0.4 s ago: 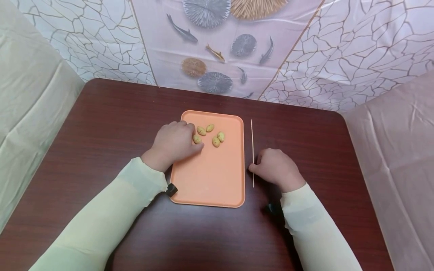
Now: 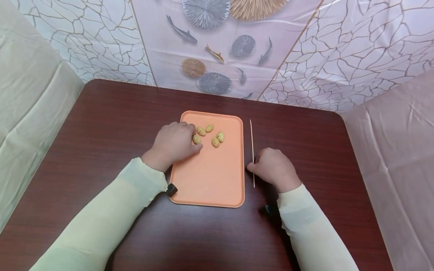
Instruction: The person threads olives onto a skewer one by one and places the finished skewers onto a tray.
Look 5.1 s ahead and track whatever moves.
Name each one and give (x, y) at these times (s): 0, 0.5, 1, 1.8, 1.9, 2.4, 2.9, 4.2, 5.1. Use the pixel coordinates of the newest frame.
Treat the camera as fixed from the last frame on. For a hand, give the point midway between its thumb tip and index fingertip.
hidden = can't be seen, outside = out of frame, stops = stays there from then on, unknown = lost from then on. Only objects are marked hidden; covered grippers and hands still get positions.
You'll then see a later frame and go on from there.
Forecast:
wooden skewer: (252, 153) (251, 153) (252, 142) (229, 141) stops
green olive: (197, 139) (196, 138) (197, 134) (195, 124) (195, 122) (192, 119) (194, 120) stops
left hand: (200, 142) (198, 142) (202, 136) (202, 125) (202, 123) (197, 118) (197, 118) (201, 121) (201, 122)
right hand: (261, 169) (262, 169) (263, 161) (247, 155) stops

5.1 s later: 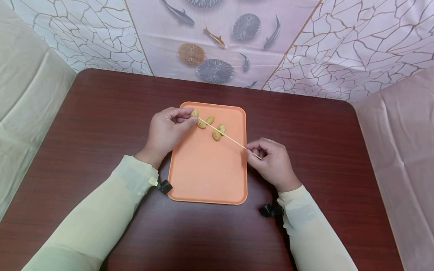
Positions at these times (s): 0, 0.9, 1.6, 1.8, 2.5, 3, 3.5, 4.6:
green olive: (195, 114) (197, 117) (202, 120) (205, 121) (214, 127) (220, 132) (228, 139) (235, 143)
left hand: (200, 114) (202, 119) (208, 122) (210, 123) (218, 129) (225, 134) (233, 141) (240, 146)

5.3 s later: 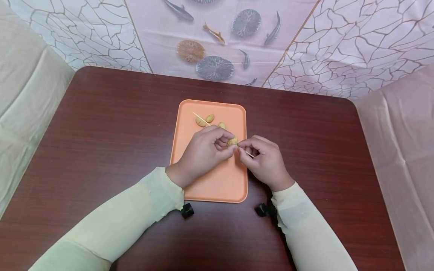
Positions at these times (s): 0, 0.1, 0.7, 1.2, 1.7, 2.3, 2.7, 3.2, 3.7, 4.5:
wooden skewer: (224, 135) (225, 135) (225, 130) (233, 116) (234, 118) (232, 122) (228, 125) stops
green olive: (233, 142) (233, 141) (233, 136) (242, 124) (242, 125) (239, 129) (236, 132) stops
green olive: (201, 122) (201, 122) (201, 122) (201, 122) (201, 121) (193, 107) (192, 102) stops
left hand: (238, 144) (238, 144) (239, 139) (213, 120) (208, 122) (199, 107) (198, 102) (197, 99) (198, 100) (200, 103)
right hand: (242, 148) (242, 148) (245, 143) (253, 133) (253, 132) (250, 135) (248, 138) stops

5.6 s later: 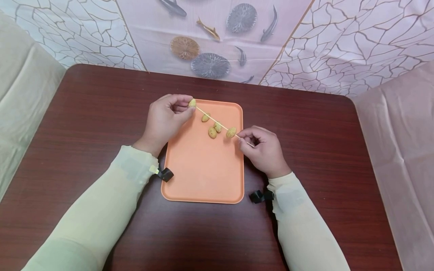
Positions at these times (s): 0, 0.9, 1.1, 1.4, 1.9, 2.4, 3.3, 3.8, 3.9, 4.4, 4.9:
wooden skewer: (222, 125) (223, 125) (223, 125) (223, 125) (223, 126) (223, 125) (222, 125) (222, 125) (222, 125) (227, 117) (228, 117)
green olive: (231, 132) (232, 133) (231, 133) (231, 133) (230, 133) (230, 132) (230, 133) (230, 133) (230, 132) (237, 126) (238, 126)
green olive: (193, 103) (202, 108) (204, 110) (208, 113) (212, 116) (216, 119) (221, 125) (222, 125) (222, 125) (229, 120) (230, 120)
left hand: (198, 104) (208, 111) (210, 113) (213, 114) (217, 118) (221, 122) (227, 127) (227, 128) (227, 128) (222, 124) (220, 133)

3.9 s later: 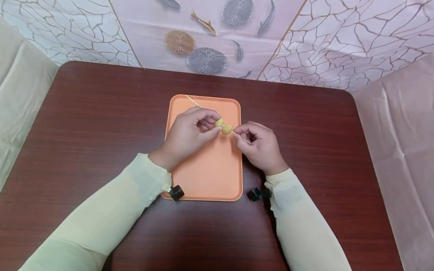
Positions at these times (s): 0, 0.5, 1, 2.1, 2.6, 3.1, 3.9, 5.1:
wooden skewer: (219, 122) (225, 114) (225, 114) (226, 112) (222, 116) stops
green olive: (227, 129) (235, 123) (235, 123) (238, 123) (237, 126) stops
green olive: (219, 122) (227, 117) (227, 117) (230, 116) (228, 120) stops
green olive: (209, 130) (209, 130) (209, 130) (197, 107) (186, 97) stops
left hand: (224, 125) (219, 121) (218, 131) (207, 108) (195, 96) stops
right hand: (240, 135) (246, 130) (246, 129) (248, 129) (247, 131) stops

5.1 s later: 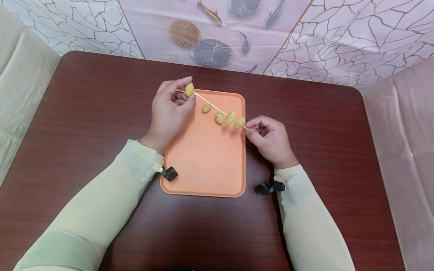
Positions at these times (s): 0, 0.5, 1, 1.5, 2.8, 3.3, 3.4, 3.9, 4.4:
green olive: (189, 89) (189, 89) (189, 89) (191, 89) (198, 91) (202, 94) (203, 96) (209, 100) (213, 106)
left hand: (199, 89) (198, 89) (197, 90) (198, 89) (203, 93) (207, 96) (208, 98) (214, 102) (218, 108)

